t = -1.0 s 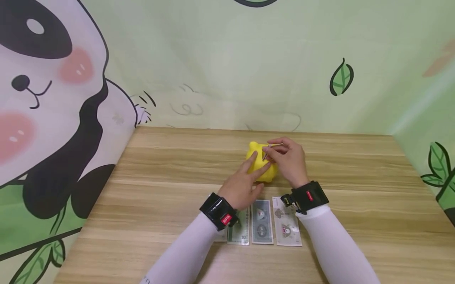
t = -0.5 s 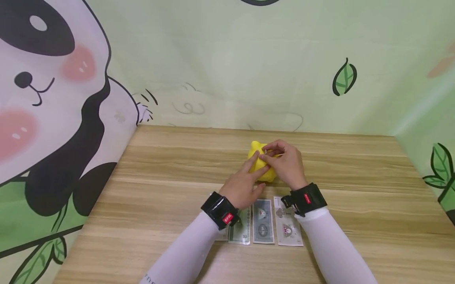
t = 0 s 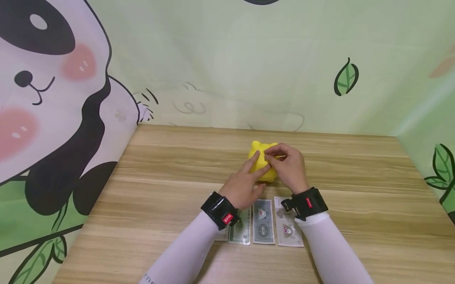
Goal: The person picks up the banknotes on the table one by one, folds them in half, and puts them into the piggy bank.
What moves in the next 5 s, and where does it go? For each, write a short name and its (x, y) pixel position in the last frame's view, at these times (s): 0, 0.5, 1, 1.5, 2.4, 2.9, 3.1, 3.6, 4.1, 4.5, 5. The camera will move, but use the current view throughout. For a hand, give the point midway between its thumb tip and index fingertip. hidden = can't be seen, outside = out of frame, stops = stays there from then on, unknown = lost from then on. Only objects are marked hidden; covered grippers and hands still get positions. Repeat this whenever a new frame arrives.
pale pink banknote: (223, 234) (223, 234) (223, 234) (223, 234) (223, 234) (223, 234) (223, 234) (223, 234) (223, 234) (226, 218) (228, 216)
right hand: (260, 153) (259, 153) (258, 154) (259, 155) (258, 155) (260, 157) (257, 164) (237, 194) (233, 200) stops

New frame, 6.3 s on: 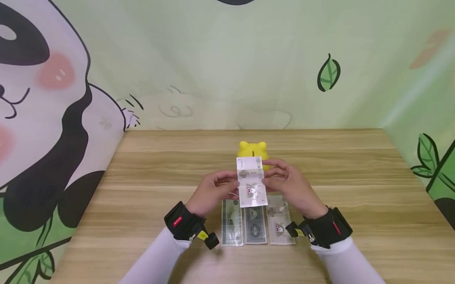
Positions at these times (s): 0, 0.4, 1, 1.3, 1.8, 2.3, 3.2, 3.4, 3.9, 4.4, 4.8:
pale pink banknote: (252, 181) (263, 170) (262, 169) (263, 179) (259, 179) (257, 174) (254, 178) stops
left hand: (236, 177) (244, 168) (245, 166) (246, 168) (248, 169) (247, 169) (246, 173) (246, 173) stops

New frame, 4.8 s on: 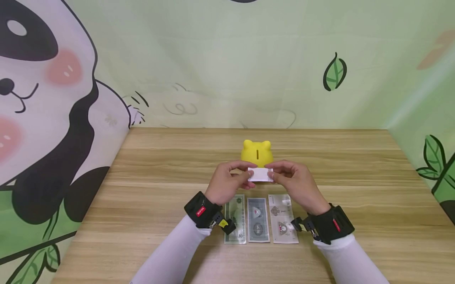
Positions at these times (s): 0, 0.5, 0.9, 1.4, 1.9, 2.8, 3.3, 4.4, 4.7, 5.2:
left hand: (250, 168) (251, 169) (251, 169) (250, 169) (250, 170) (250, 171) (252, 174) (254, 176) stops

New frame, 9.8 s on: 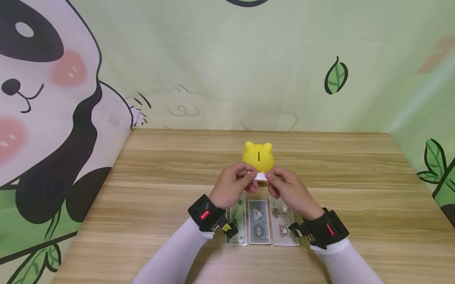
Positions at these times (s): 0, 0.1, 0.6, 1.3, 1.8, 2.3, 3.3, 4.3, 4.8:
pale pink banknote: (260, 177) (260, 177) (260, 176) (263, 177) (264, 177) (262, 175) (282, 167) (273, 164) (265, 154)
right hand: (261, 176) (261, 176) (261, 176) (257, 177) (257, 177) (263, 174) (280, 164) (271, 156) (260, 147)

